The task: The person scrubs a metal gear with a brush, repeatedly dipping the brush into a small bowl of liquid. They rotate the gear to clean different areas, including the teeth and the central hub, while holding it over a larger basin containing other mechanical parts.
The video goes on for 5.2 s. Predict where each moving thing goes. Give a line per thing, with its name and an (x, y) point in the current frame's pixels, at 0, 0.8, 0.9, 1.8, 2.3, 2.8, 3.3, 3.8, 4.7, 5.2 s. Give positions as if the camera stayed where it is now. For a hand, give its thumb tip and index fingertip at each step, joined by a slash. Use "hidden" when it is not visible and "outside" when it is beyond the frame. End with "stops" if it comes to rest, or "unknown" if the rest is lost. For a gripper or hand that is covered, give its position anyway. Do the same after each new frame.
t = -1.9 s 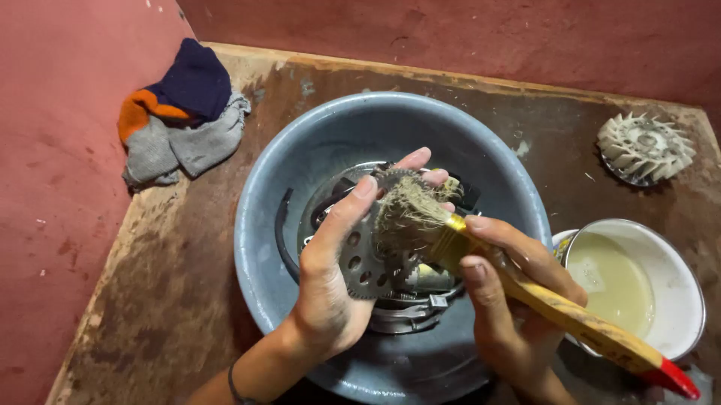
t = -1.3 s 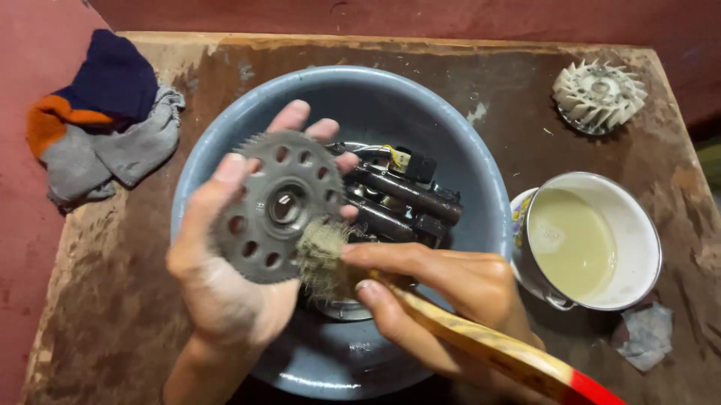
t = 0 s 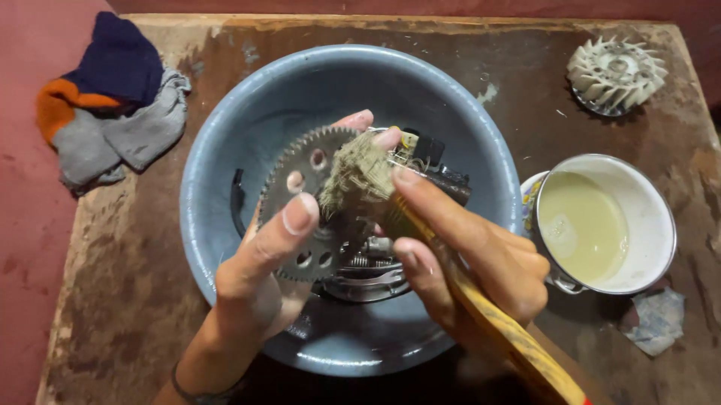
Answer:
round metal gear with holes: (322, 205) (348, 209) (347, 210) (345, 217) stops
wooden paintbrush with red tip: (456, 276) (481, 296) (475, 288) (485, 304) (483, 254) (485, 248) (469, 261) (465, 259) (479, 241) (470, 266)
left hand: (314, 191)/(361, 121) (295, 141)/(390, 142) (287, 148)/(392, 138) (262, 146)/(395, 146) (290, 150)/(394, 143) (296, 153)/(391, 142) (292, 153)/(395, 145) (288, 152)/(398, 144) (294, 149)/(396, 143) (298, 151)/(400, 149)
right hand: (403, 236)/(415, 179) (403, 255)/(398, 205) (424, 243)/(423, 190) (393, 269)/(381, 223) (422, 221)/(392, 189) (429, 211)/(398, 180) (396, 248)/(363, 220) (402, 241)/(372, 210) (418, 222)/(392, 186) (396, 283)/(364, 260)

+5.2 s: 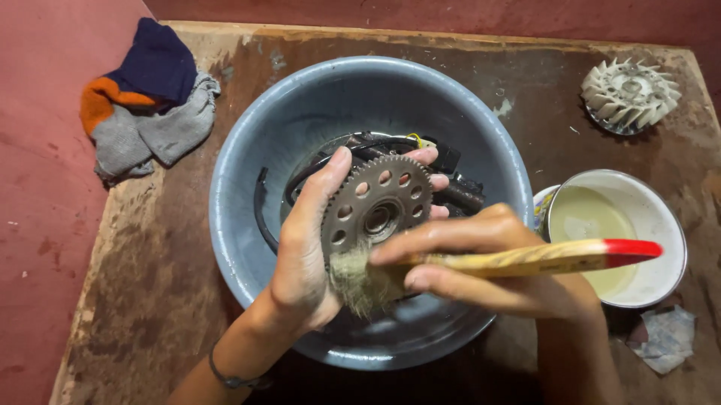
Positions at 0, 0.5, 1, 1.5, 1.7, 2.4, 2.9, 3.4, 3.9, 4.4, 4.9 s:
wooden paintbrush with red tip: (490, 264) (528, 216) (504, 247) (533, 216) (535, 212) (487, 234) (498, 224) (487, 231) (483, 246) (500, 211) (490, 240)
left hand: (335, 151)/(427, 153) (333, 152)/(413, 152) (318, 145)/(410, 145) (336, 148)/(428, 146) (333, 154)/(419, 150) (331, 152)/(422, 148) (335, 159)/(415, 151) (335, 156)/(422, 149) (346, 160)/(436, 159) (326, 159)/(398, 164) (338, 157)/(434, 155)
right hand: (418, 279)/(388, 256) (474, 182)/(453, 151) (435, 257)/(406, 237) (474, 201)/(448, 177) (477, 197)/(449, 173) (431, 228)/(402, 208) (448, 203)/(426, 174) (439, 217)/(410, 193) (419, 249)/(390, 233) (456, 179)/(426, 155) (430, 241)/(401, 220)

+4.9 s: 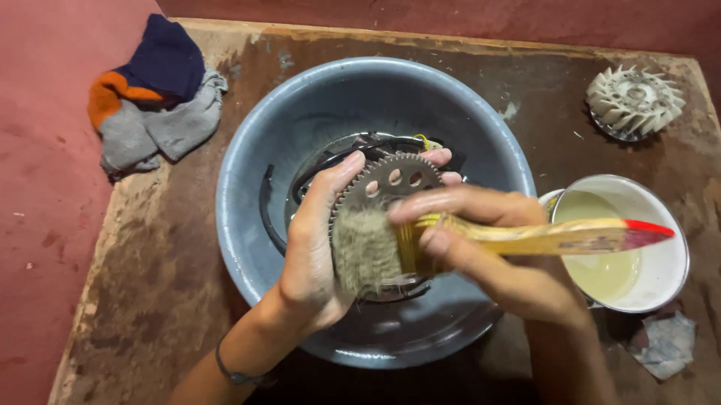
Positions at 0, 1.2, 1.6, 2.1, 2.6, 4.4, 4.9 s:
round metal gear with holes: (388, 215) (376, 208) (373, 203) (371, 201) (379, 200) (395, 210) (381, 202)
wooden paintbrush with red tip: (496, 240) (618, 244) (608, 241) (650, 230) (700, 217) (575, 291) (467, 312)
left hand: (347, 155)/(442, 155) (303, 123)/(439, 141) (282, 115)/(436, 138) (284, 116)/(434, 132) (295, 116)/(440, 133) (332, 129)/(450, 146) (311, 121)/(434, 140)
right hand: (435, 240)/(407, 219) (584, 240)/(590, 228) (571, 244)/(573, 233) unknown

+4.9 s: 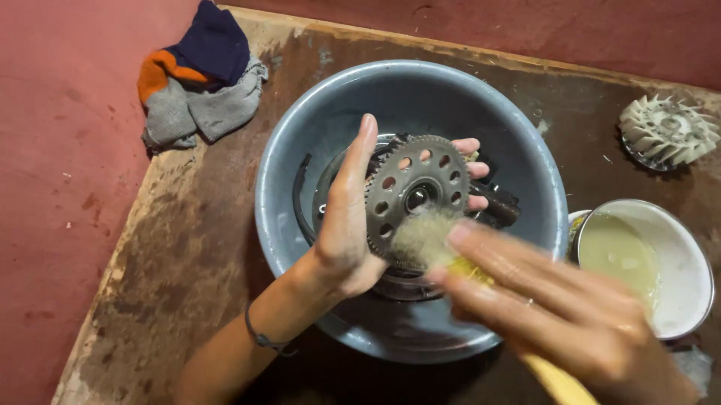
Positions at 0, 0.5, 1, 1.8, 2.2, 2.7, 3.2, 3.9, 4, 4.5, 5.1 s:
round metal gear with holes: (417, 199) (407, 185) (390, 175) (402, 184) (417, 177) (454, 165) (451, 146) (468, 117) (457, 120) (460, 136) (457, 143)
wooden paintbrush with red tip: (496, 309) (479, 328) (463, 327) (535, 322) (527, 285) (574, 262) (526, 268) (496, 315) (566, 303) (615, 269) (515, 287)
left hand: (362, 115)/(474, 146) (348, 105)/(464, 130) (325, 96)/(439, 116) (414, 195)/(419, 172) (399, 190)/(437, 122) (484, 137)/(473, 79) (451, 46)/(472, 90) (426, 32)/(487, 69) (419, 29)/(478, 69) (397, 59)/(465, 76) (383, 61)/(456, 90)
right hand: (471, 308)/(430, 264) (469, 326)/(425, 290) (452, 313)/(408, 281) (484, 296)/(458, 262) (491, 236)/(479, 200) (523, 202)/(546, 172) (504, 213)/(493, 185) (455, 263)/(458, 235) (486, 238)/(501, 209) (523, 203)/(551, 167) (488, 218)/(497, 193)

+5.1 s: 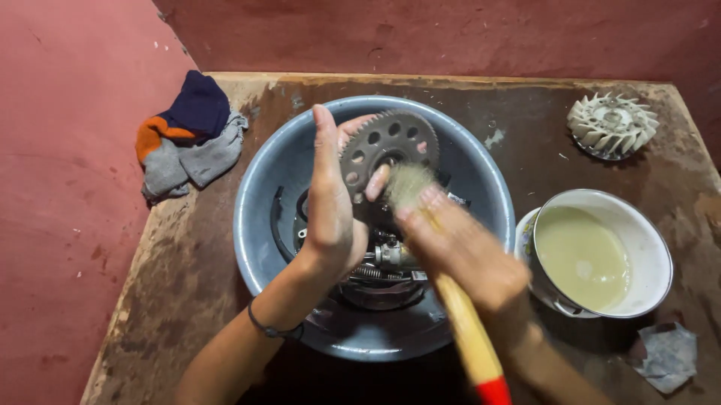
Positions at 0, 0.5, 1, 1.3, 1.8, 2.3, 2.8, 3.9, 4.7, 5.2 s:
round metal gear with holes: (389, 166) (375, 160) (377, 159) (379, 152) (372, 151) (390, 163) (399, 164) (420, 233) (419, 192) (432, 157)
wooden paintbrush with red tip: (448, 283) (419, 320) (451, 305) (548, 246) (535, 291) (502, 243) (467, 283) (556, 256) (489, 211) (484, 212)
left hand: (310, 112)/(383, 124) (295, 111)/(365, 121) (298, 107)/(375, 125) (298, 100)/(375, 112) (284, 104)/(362, 117) (297, 116)/(371, 121) (307, 112)/(388, 126) (387, 233)/(439, 213) (418, 209)/(432, 204) (394, 153)/(428, 82)
right hand: (423, 226)/(418, 204) (396, 263)/(386, 238) (412, 274)/(395, 244) (431, 237)/(426, 205) (451, 236)/(446, 202) (438, 214)/(439, 182) (420, 237)/(423, 205) (496, 221)/(503, 185) (468, 206)/(439, 196) (474, 191)/(454, 177)

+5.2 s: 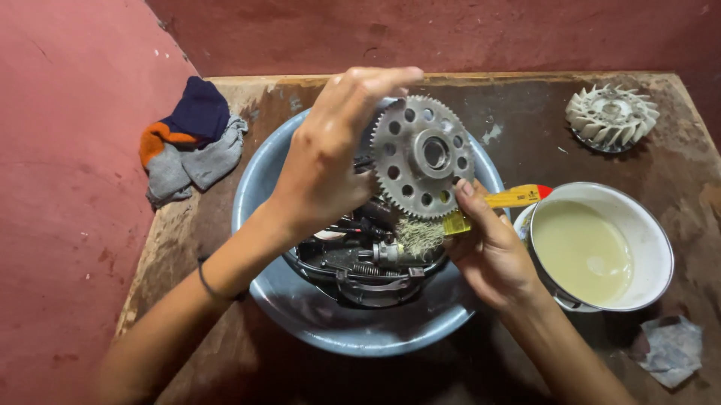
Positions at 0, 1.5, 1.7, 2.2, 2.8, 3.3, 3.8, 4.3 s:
round metal gear with holes: (424, 156) (394, 174) (385, 172) (373, 183) (362, 196) (364, 204) (352, 192) (352, 187)
wooden paintbrush with red tip: (479, 210) (474, 214) (493, 209) (483, 278) (507, 267) (493, 267) (476, 286) (445, 307)
left hand: (383, 154)/(412, 82) (389, 172)/(389, 151) (380, 174)/(376, 153) (377, 186)/(368, 170) (374, 206)/(365, 183) (374, 206)/(363, 183) (361, 194)/(349, 177) (360, 191)/(347, 177)
right hand: (468, 190)/(448, 176) (438, 203)/(430, 191) (444, 202)/(440, 187) (434, 223)/(431, 203) (440, 218)/(435, 204) (431, 224)/(421, 208) (419, 244)/(413, 228) (403, 256)/(397, 241)

